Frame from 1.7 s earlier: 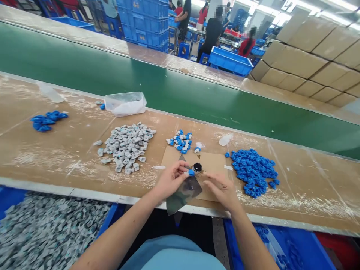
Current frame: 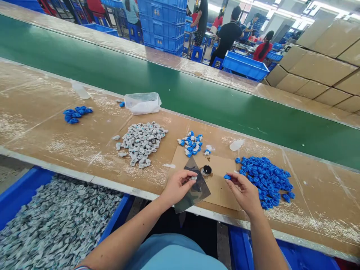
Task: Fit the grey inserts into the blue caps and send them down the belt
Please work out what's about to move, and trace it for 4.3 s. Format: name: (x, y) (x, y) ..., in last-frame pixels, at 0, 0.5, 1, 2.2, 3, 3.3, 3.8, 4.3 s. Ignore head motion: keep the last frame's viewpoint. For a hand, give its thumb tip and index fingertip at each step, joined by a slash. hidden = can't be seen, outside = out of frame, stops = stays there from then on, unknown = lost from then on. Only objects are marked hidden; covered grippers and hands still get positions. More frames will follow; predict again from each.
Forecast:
blue cap: (227, 177) (212, 171) (212, 171) (208, 187) hidden hidden hidden hidden
grey insert: (194, 178) (194, 178) (194, 177) (202, 188) hidden hidden hidden hidden
blue cap: hidden hidden hidden hidden hidden (231, 173) (210, 171) (206, 178)
left hand: (195, 181)/(197, 177) (195, 181)/(197, 176) (194, 180)/(197, 176) (205, 188)/(206, 179) (159, 164)/(162, 158) (152, 164)/(156, 164) (173, 171)/(177, 169) (199, 182)/(197, 177)
right hand: (227, 180)/(224, 174) (213, 174)/(209, 170) (213, 175)/(210, 171) (207, 190)/(206, 187) unknown

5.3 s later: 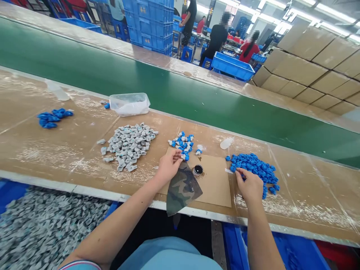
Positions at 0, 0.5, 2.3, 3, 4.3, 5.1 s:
bunch of assembled blue and grey caps: (182, 145) (185, 146) (221, 115) stops
blue cap: hidden hidden (235, 166) (225, 174) (204, 171) (195, 186)
grey insert: hidden hidden hidden hidden (187, 179) (191, 185)
left hand: (181, 161)/(183, 155) (194, 166)/(184, 141) (174, 172)/(179, 158) (143, 153)/(148, 149) (190, 181)/(190, 177) (196, 189)/(194, 181)
right hand: (235, 170)/(234, 170) (228, 170)/(227, 168) (236, 169)/(231, 163) (226, 175)/(225, 170) (205, 174)/(203, 170) (197, 189)/(195, 187)

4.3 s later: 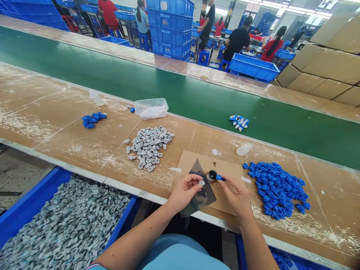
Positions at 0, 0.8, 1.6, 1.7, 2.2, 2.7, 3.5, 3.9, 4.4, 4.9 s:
blue cap: (219, 177) (209, 191) (198, 163) (195, 162) stops
grey insert: (201, 183) (205, 190) (194, 163) (191, 163) (193, 161) (193, 161) (193, 161) (193, 161) (193, 161) hidden
blue cap: hidden hidden (262, 194) (258, 189) (247, 183) (218, 177) (219, 181) (207, 187) (207, 187) (196, 167)
grey insert: hidden hidden hidden hidden hidden hidden (196, 180) (202, 186) (204, 189) (192, 165)
left hand: (204, 186)/(204, 181) (210, 194)/(208, 186) (194, 166)/(195, 161) (190, 168)/(194, 160) (156, 163)/(162, 159) (163, 161)/(170, 158) (200, 181)/(201, 178) (206, 191)/(202, 181) (209, 191)/(204, 184) (190, 167)/(193, 161)
right hand: (220, 180)/(217, 175) (211, 194)/(209, 192) (257, 191)/(254, 189) (257, 190)/(254, 186) (244, 186)/(244, 180) (221, 180)/(216, 175) (220, 185)/(217, 179) (210, 191)/(206, 186) (210, 192)/(205, 186) (259, 186)/(255, 180)

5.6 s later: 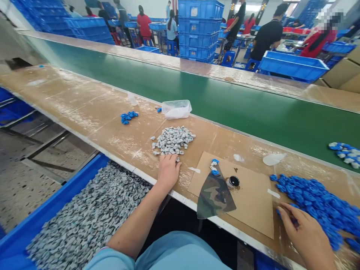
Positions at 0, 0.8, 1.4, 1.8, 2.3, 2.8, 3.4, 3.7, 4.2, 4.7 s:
blue cap: (278, 211) (262, 198) (250, 190) (244, 184) (239, 182) (232, 192) (229, 185) (219, 164) stops
grey insert: hidden (184, 158) (217, 181) (220, 183) (220, 183) (226, 190) (224, 184) (213, 165) hidden hidden
blue cap: hidden hidden hidden hidden hidden hidden hidden (281, 186) (266, 186) (248, 185)
grey insert: hidden hidden hidden hidden hidden hidden hidden hidden (173, 165) (206, 174)
left hand: (178, 162)/(179, 159) (182, 160)/(185, 160) (223, 186)/(221, 180) (223, 186)/(220, 182) (222, 187)/(220, 183) (229, 194)/(225, 184) (227, 186)/(224, 181) (210, 169)/(212, 162) (171, 168)/(175, 166) (208, 177)/(205, 173)
right hand: (276, 208)/(274, 204) (261, 202)/(260, 195) (246, 192)/(246, 187) (246, 187)/(242, 181) (242, 186)/(237, 181) (236, 195)/(232, 189) (247, 193)/(242, 189) (282, 187)/(278, 186) unknown

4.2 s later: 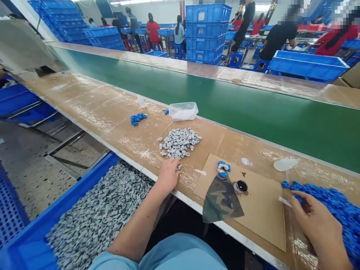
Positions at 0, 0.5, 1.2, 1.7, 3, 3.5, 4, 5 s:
blue cap: (278, 193) (258, 192) (249, 189) (250, 193) (226, 172) hidden hidden hidden
grey insert: (179, 167) (212, 177) (225, 185) (228, 187) (222, 171) hidden hidden hidden
blue cap: hidden (286, 183) (286, 183) (286, 183) (289, 185) (291, 189) (293, 194) (250, 187)
grey insert: hidden hidden hidden hidden hidden (176, 162) (188, 165) (224, 188)
left hand: (177, 170)/(181, 167) (214, 180)/(211, 176) (231, 189)/(228, 183) (231, 187)/(230, 185) (224, 177)/(227, 170) (176, 165)/(181, 161) (188, 168)/(189, 165) (232, 194)/(227, 187)

